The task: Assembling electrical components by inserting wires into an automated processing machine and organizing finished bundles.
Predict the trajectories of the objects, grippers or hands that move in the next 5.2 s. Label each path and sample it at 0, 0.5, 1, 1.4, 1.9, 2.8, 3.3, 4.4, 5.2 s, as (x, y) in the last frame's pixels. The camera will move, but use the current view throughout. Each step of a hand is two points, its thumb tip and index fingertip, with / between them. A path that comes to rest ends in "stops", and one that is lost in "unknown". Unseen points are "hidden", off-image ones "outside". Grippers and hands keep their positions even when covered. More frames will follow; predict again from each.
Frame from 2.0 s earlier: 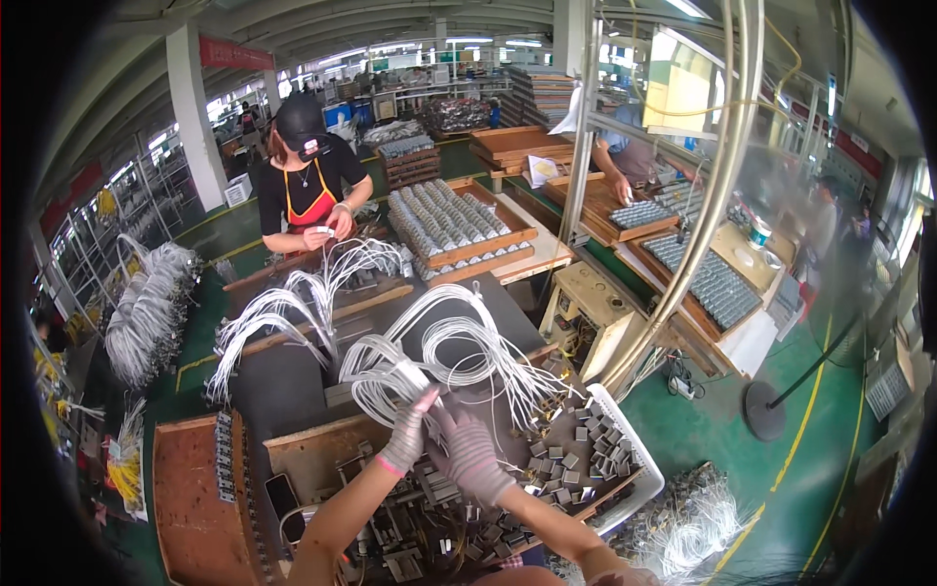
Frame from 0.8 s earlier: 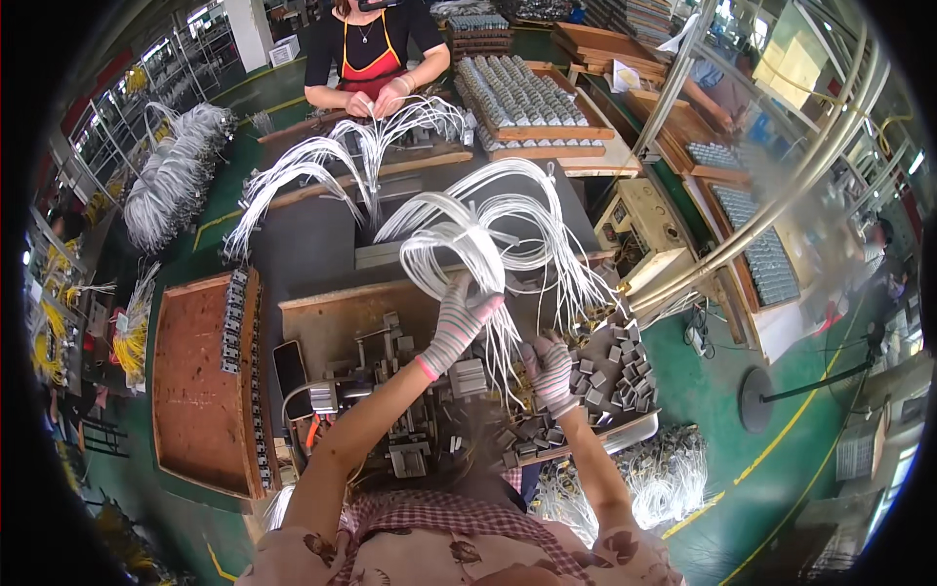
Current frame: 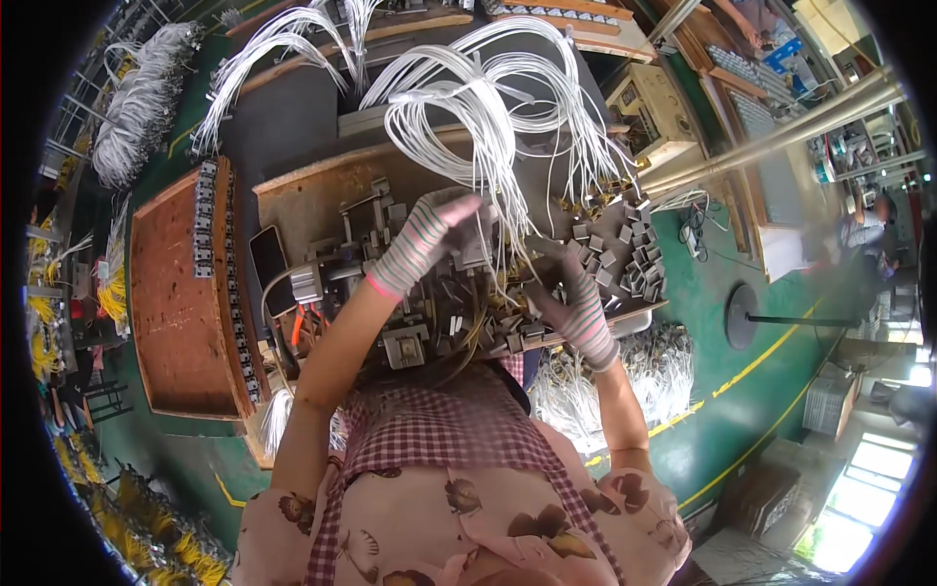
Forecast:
white wire with brass terminal: hidden hidden hidden (506, 234) (500, 239) (417, 233) (417, 230) (424, 204) (426, 210)
small gray switch housing: hidden hidden (191, 278) (193, 268) (187, 302) (391, 315) (384, 323) (395, 287) (398, 289)
left hand: (480, 204)/(486, 218) (468, 220)/(486, 241) (478, 247)/(489, 242) (199, 268)/(187, 260) (191, 292)/(184, 290) (397, 339)/(389, 265) (399, 352)/(384, 284) (388, 317)/(391, 282) (378, 314)/(393, 284)
right hand: (530, 285)/(530, 248) (514, 329)/(521, 291) (478, 340)/(476, 316) (505, 333)/(502, 321) (552, 310)/(518, 308) (401, 333)/(403, 291) (400, 337)/(399, 297) (405, 308)/(397, 260) (416, 277)/(410, 241)

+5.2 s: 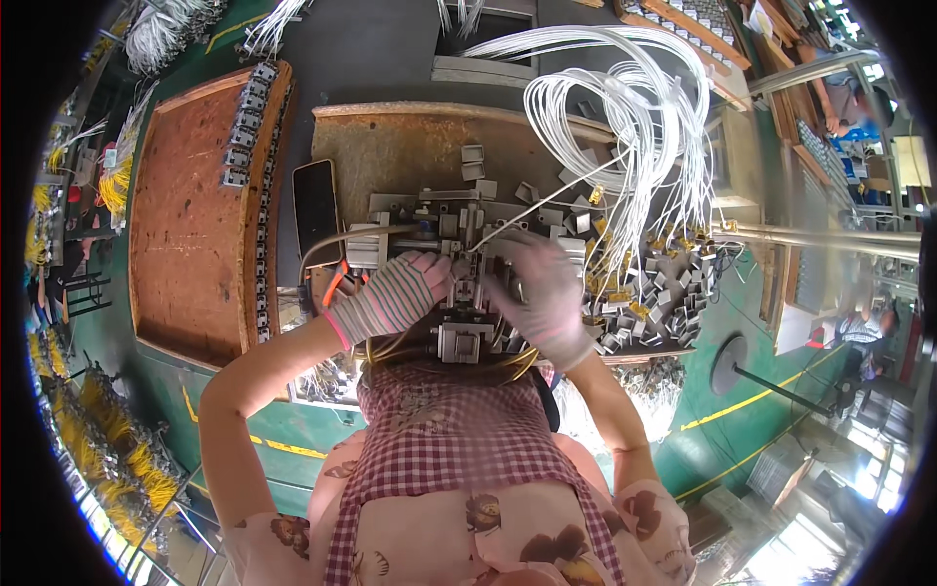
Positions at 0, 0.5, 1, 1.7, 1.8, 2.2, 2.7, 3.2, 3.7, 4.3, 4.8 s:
white wire with brass terminal: (534, 207) (533, 198) (501, 85) (508, 116) stops
white wire with brass terminal: hidden hidden hidden hidden hidden (610, 283) (549, 229) (545, 237) (517, 210) (512, 175) (509, 179)
small gray switch housing: (463, 271) (466, 271) (423, 71) (449, 146) (449, 146) (449, 146) (449, 146) (449, 146) (449, 146) (449, 146) (476, 144)
small gray switch housing: hidden hidden hidden (214, 179) (204, 198) (200, 207) (411, 288) (472, 313) (473, 308) (464, 265) (461, 264)
left hand: (433, 293)/(458, 264) (481, 269)/(481, 239) (437, 90)/(431, 86) (241, 165)/(220, 148) (229, 180)/(207, 172) (217, 198)/(204, 191) (420, 312)/(409, 245) (472, 340)/(484, 264) (472, 319)/(468, 279) (433, 297)/(457, 265) (437, 285)/(459, 258)
right hand: (498, 273)/(509, 237) (622, 282)/(634, 272) (634, 271)/(649, 255) (584, 350)/(579, 335) (586, 345)/(585, 333) (609, 362)/(597, 307) (477, 326)/(501, 287) (479, 331)/(501, 286) (468, 345)/(475, 279) (466, 282)/(479, 228) (494, 114)/(508, 98)

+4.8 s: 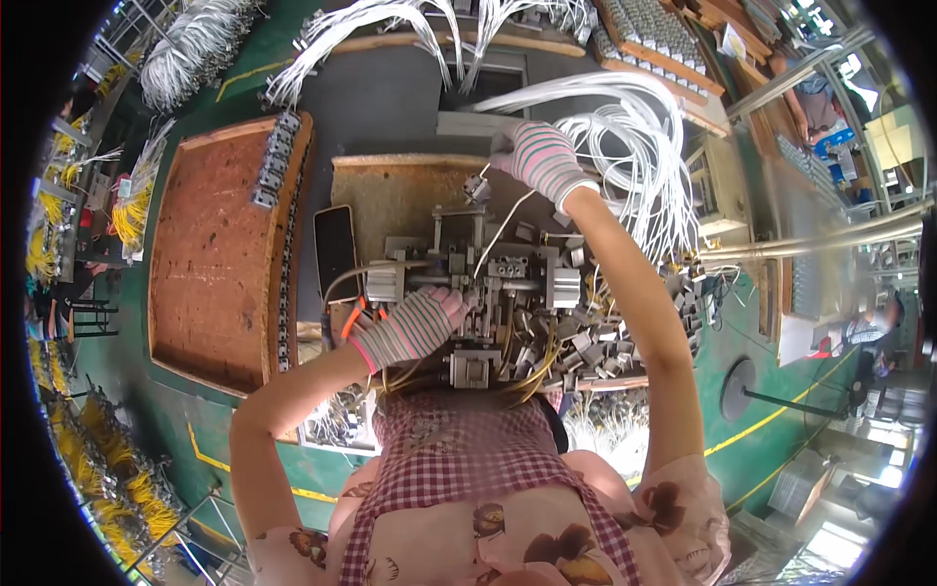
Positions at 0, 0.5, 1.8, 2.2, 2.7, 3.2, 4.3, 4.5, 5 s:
white wire with brass terminal: (501, 158) (522, 151) stops
white wire with brass terminal: (505, 223) (505, 223) (520, 207) (545, 186) (458, 102) (465, 131) stops
white wire with brass terminal: hidden hidden hidden hidden (618, 237) (610, 272) (521, 253) (520, 246) (519, 243)
small gray switch housing: (468, 297) (467, 293) (465, 301) (486, 263) (365, 122) (384, 199) stops
small gray switch housing: hidden hidden hidden hidden hidden hidden (400, 306) (459, 322) (472, 337)
left hand: (447, 318)/(466, 293) (446, 317)/(465, 293) (445, 318)/(459, 293) (474, 261)/(465, 268) (376, 128)/(368, 127) (342, 181)/(339, 155) (396, 334)/(388, 258) (463, 363)/(457, 271) (480, 371)/(469, 293)
right hand: (492, 162)/(504, 146) (494, 246)/(504, 228) (673, 213)/(677, 191) (596, 268)/(616, 253) (609, 296)/(622, 266) (597, 337)/(589, 314) (487, 355)/(491, 322) (477, 339)/(491, 299) (482, 347)/(494, 305)

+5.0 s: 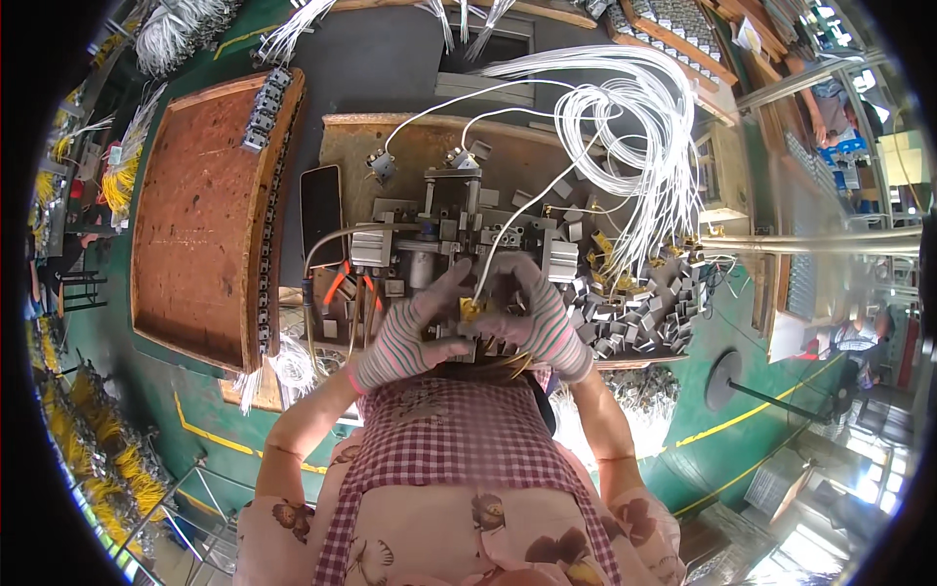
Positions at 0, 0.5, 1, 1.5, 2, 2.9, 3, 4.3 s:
white wire with brass terminal: (515, 214) (522, 208) (521, 208) (525, 198) (457, 102) (458, 113) stops
white wire with brass terminal: hidden hidden hidden hidden hidden (631, 240) (612, 223) (530, 201)
small gray switch housing: (460, 312) (466, 282) (462, 273) (464, 266) (361, 132) (362, 186) stops
small gray switch housing: hidden hidden hidden hidden hidden (208, 177) (220, 176) (461, 277)
left hand: (467, 348)/(459, 264) (469, 300)/(453, 262) (438, 301)/(454, 279) (443, 291)/(455, 253) (379, 137)/(367, 134) (223, 169)/(217, 164) (232, 185)/(228, 164) (463, 299)/(450, 256)
right hand: (470, 323)/(485, 278) (473, 315)/(471, 256) (466, 291)/(476, 242) (590, 270)/(617, 242) (648, 284)/(652, 270) (652, 303)/(629, 295) (567, 291)/(570, 277) (468, 313)/(472, 255)

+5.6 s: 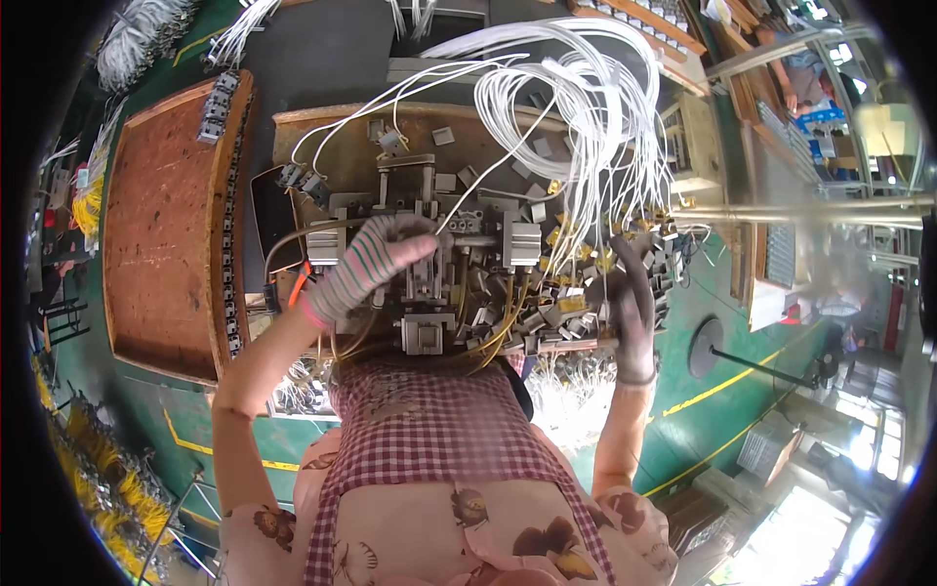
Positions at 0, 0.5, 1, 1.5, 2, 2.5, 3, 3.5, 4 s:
white wire with brass terminal: hidden hidden (604, 242) (525, 242) (507, 230) (500, 234) (496, 212) (492, 196) (492, 202)
small gray switch housing: (427, 249) (358, 137) stops
small gray switch housing: hidden (221, 119) (189, 163) (403, 281) (430, 306) (429, 316) (439, 297) (434, 264) (430, 264)
left hand: (430, 247)/(433, 228) (234, 115)/(208, 102) (187, 162)/(182, 152) (414, 320)/(402, 242) (435, 335)/(443, 253) (423, 337)/(437, 279) (438, 301)/(434, 270) (416, 289)/(428, 260) (409, 288)/(424, 264)
right hand: (609, 287)/(601, 260) (561, 354)/(563, 319) (622, 328)/(591, 333) (455, 321)/(474, 288) (431, 332)/(454, 283) (435, 328)/(446, 289) (434, 329)/(437, 267) (433, 283)/(437, 235) (434, 276)/(449, 214)

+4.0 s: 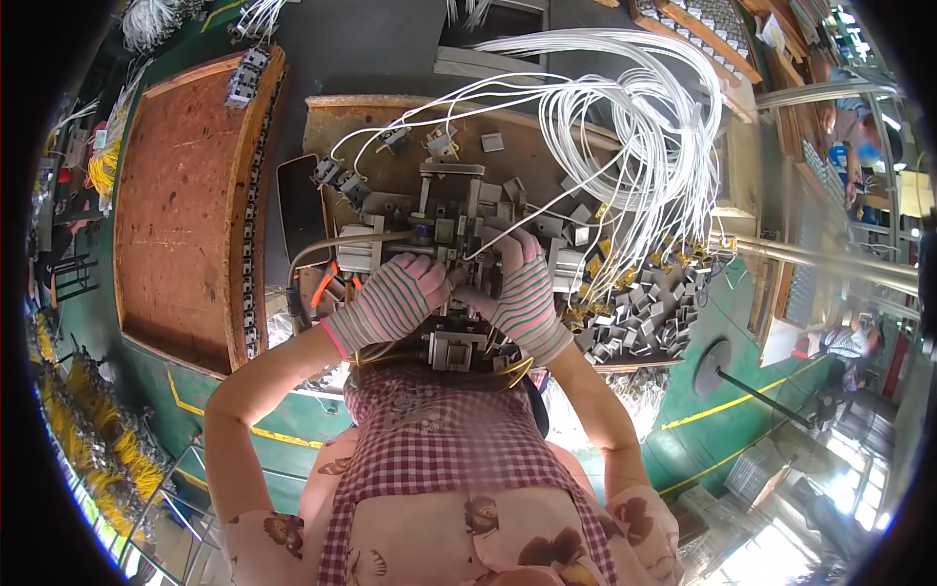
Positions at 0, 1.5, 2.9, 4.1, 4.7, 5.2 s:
white wire with brass terminal: (530, 217) (484, 78) (484, 78) (484, 78) (484, 78) hidden
white wire with brass terminal: hidden (604, 275) (549, 252) (531, 198) (536, 206) (519, 191)
small gray switch housing: (460, 277) (408, 84) stops
small gray switch housing: hidden (246, 89) (454, 320) (459, 271) (460, 276) (461, 262)
left hand: (436, 298)/(453, 275) (258, 87)/(221, 98) (467, 349)/(471, 269) (440, 299)/(459, 270) (443, 302)/(459, 274) (482, 275)/(485, 242)
right hand: (463, 291)/(486, 230) (550, 370)/(551, 327) (472, 343)/(488, 303) (462, 294)/(480, 241) (487, 291)/(501, 255) (602, 304)/(613, 294)

